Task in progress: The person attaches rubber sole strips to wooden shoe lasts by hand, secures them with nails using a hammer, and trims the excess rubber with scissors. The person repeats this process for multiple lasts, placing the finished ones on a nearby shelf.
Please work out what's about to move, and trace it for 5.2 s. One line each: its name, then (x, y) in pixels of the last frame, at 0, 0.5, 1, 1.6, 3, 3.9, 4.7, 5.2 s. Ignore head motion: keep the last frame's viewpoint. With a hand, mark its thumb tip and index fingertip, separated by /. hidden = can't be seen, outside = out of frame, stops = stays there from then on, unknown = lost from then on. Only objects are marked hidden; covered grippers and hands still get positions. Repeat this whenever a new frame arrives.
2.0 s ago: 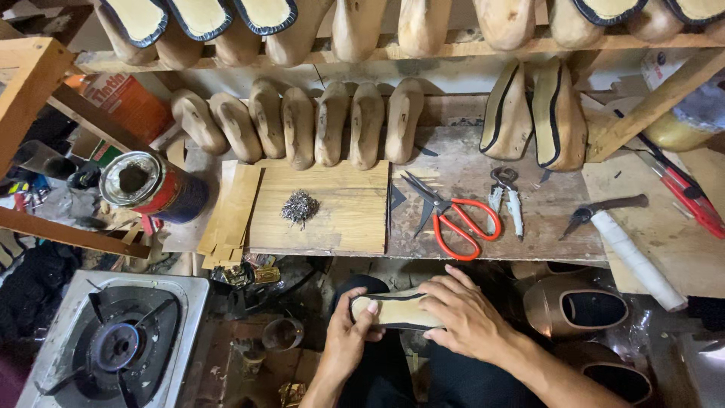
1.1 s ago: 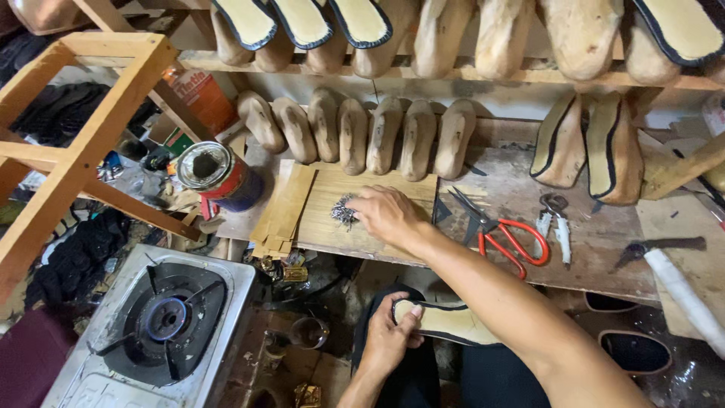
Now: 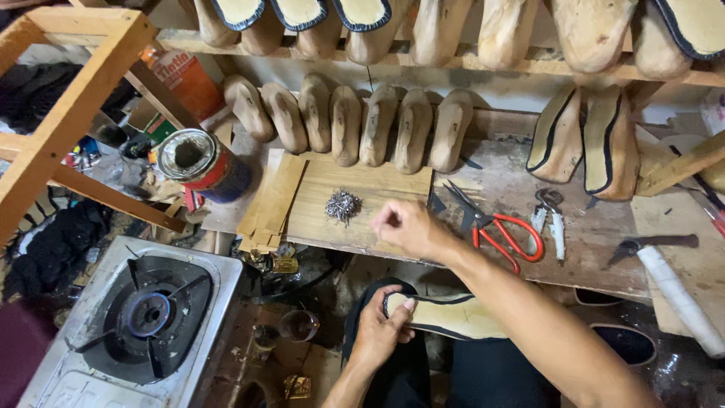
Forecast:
hammer with white-wrapped handle: (671, 283) (671, 283) (671, 283) (671, 283) (665, 277) (454, 352) (434, 329) (426, 337)
small metal nail: (375, 230) (391, 293) hidden hidden hidden hidden hidden hidden
right hand: (375, 230)/(378, 228) (404, 297)/(395, 291) (396, 297)/(385, 288) (386, 303)/(382, 299) (660, 293)/(684, 273) (444, 366)/(448, 324) (435, 351)/(436, 309) (430, 357)/(431, 313)

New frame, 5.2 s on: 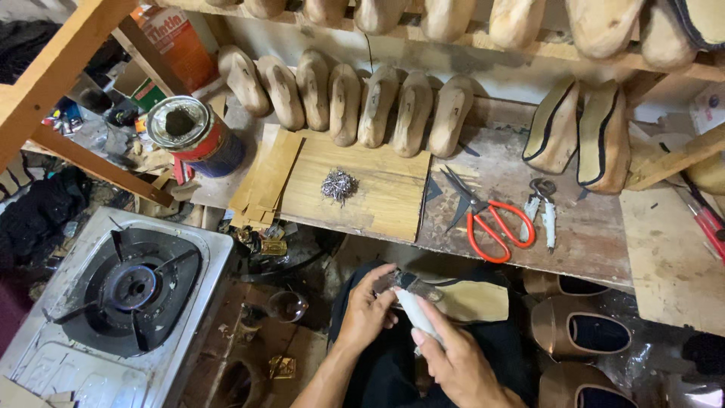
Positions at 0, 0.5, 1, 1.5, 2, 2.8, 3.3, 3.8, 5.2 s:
wooden shoe last with black-edged insole: (447, 299) (443, 301) (440, 303) (465, 329) (436, 369) (418, 324) (420, 317) (425, 328) (431, 348)
hammer with white-wrapped handle: (420, 317) (441, 311) (485, 377) (499, 397) stops
small metal nail: hidden hidden hidden hidden hidden hidden hidden (417, 210) (438, 312)
left hand: (394, 290)/(395, 267) (399, 287)/(387, 266) (395, 289)/(389, 274) (402, 341)/(395, 321) (432, 365)/(425, 318) (411, 283)/(413, 274) (413, 283)/(417, 276) (421, 288)/(422, 278) (444, 317)/(445, 306)
right hand: (418, 340)/(421, 298) (434, 336)/(436, 292) (484, 376)/(481, 341) (506, 344)/(508, 318) (449, 372)/(455, 327) (377, 206)/(377, 196) (346, 173)/(345, 176) (419, 215)/(413, 204) (443, 315)/(446, 310)

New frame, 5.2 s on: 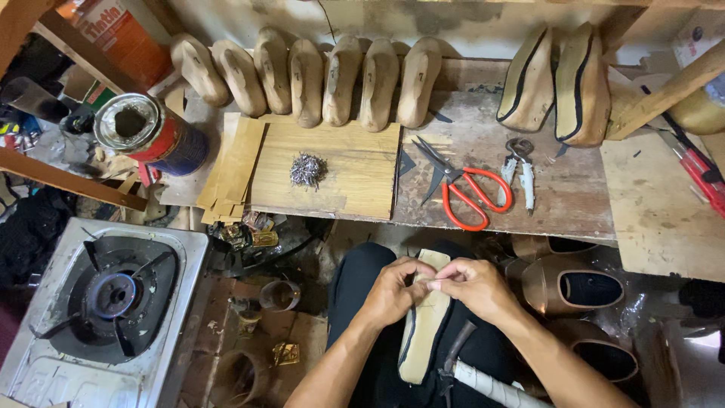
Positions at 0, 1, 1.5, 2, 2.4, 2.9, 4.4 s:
wooden shoe last with black-edged insole: (423, 318) (424, 319) (425, 319) (423, 314) (409, 309) (383, 296) (394, 321)
hammer with white-wrapped handle: (484, 383) (487, 322) (486, 333) (564, 193) (598, 213) stops
red-handled scissors: (459, 182) (459, 182) (459, 182) (459, 182) (459, 182) (459, 190) (441, 309)
left hand: (433, 286)/(434, 275) (431, 289)/(426, 279) (435, 295)/(427, 262) (457, 315)/(421, 252) (402, 275)/(404, 246) (358, 241)/(368, 228) (371, 276)/(384, 258)
right hand: (435, 284)/(438, 279) (479, 338)/(484, 308) (471, 336)/(485, 312) (565, 216)/(564, 184) (502, 210)/(502, 186) (469, 219)/(469, 192) (441, 321)/(457, 311)

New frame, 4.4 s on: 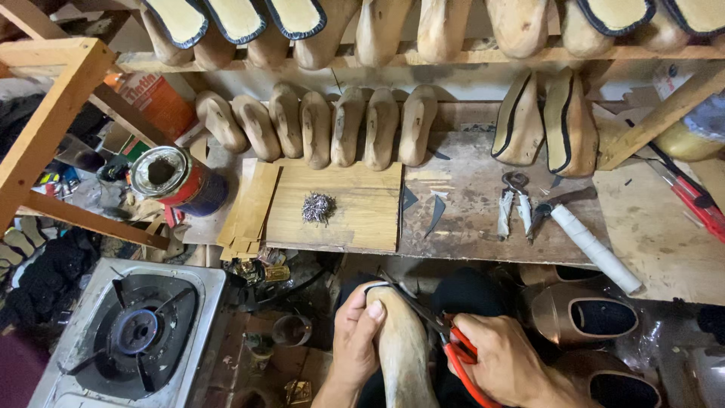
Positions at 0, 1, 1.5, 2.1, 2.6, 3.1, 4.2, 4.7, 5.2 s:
wooden shoe last with black-edged insole: (402, 351) (325, 288) (313, 298) (323, 301) (328, 292) (428, 290) (384, 371) (385, 359) (372, 311)
red-handled scissors: (446, 338) (445, 296) (448, 333) (454, 336) (476, 295) (542, 260) (472, 345) (461, 242) (459, 220)
left hand: (378, 307)/(390, 289) (399, 308)/(399, 291) (388, 324)/(383, 296) (393, 342)/(390, 316) (398, 340)/(395, 311) (370, 309)/(360, 281) (412, 352)/(417, 336) (399, 328)/(405, 309) (332, 254)/(338, 252)
right hand: (449, 351)/(464, 341) (423, 322)/(427, 326) (444, 353)/(451, 323) (447, 356)/(456, 335) (460, 317)/(464, 311) (524, 266)/(504, 263) (478, 360)/(482, 337) (459, 255)/(478, 249) (417, 398)/(416, 323)

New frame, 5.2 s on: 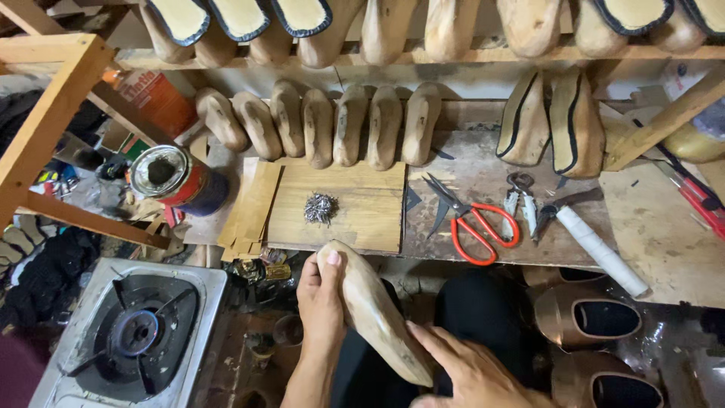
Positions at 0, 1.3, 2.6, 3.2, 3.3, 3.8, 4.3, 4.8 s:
wooden shoe last with black-edged insole: (376, 314) (475, 115) stops
bare wooden shoe last: (420, 125) (420, 125) (404, 189) (428, 316) (432, 315) (438, 322) (427, 336) (427, 336)
tan insole with black edging and back: (632, 12) (632, 12) (632, 12) outside outside (539, 101) (453, 334) (410, 318)
tan insole with black edging and back: (709, 11) hidden hidden outside outside (547, 87) (434, 263) (424, 275)
left hand: (334, 255)/(340, 252) (414, 313)/(413, 307) (400, 288)/(384, 243) (397, 323)/(417, 292) (400, 324)/(419, 292) (430, 349)/(416, 279) (413, 318)/(424, 301) (403, 323)/(417, 312)
right hand: (420, 399)/(419, 324) (512, 145)/(490, 144) (439, 236)/(431, 235) (633, 44)/outside (658, 16)/outside (640, 197)/(686, 182) (530, 251)/(536, 228) (478, 303)/(472, 277)

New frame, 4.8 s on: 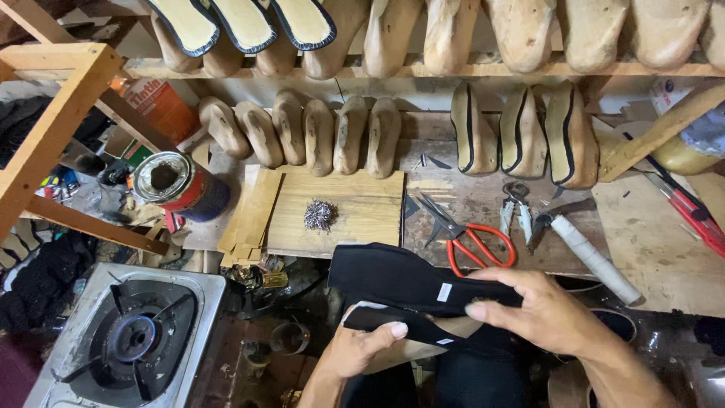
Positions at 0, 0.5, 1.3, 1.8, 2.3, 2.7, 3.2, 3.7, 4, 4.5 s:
bare wooden shoe last: (413, 346) (413, 346) (422, 342) (434, 337) (418, 326) (421, 323) (421, 326) (420, 318) (425, 324) (422, 313)
tan insole with black edging and back: (408, 325) (410, 348) (449, 336) (468, 313) (448, 312) (433, 313) (432, 317) (422, 330) (419, 338) (429, 326)
tan insole with black edging and back: (421, 283) (500, 182) (553, 154) stops
left hand: (401, 330)/(414, 320) (369, 354)/(385, 338) (396, 323)/(418, 294) (410, 349)/(419, 317) (388, 339)/(375, 292) (384, 339)/(374, 290) (385, 341)/(364, 290) (365, 333)/(363, 313) (359, 340)/(357, 318) (371, 324)/(370, 307)
right hand: (474, 312)/(468, 285) (528, 219)/(538, 213) (480, 371)/(477, 321) (446, 329)/(446, 302) (428, 333)/(427, 306) (405, 335)/(406, 311) (402, 336)/(406, 312) (485, 334)/(492, 301) (486, 347)/(486, 316) (492, 315)/(502, 287)

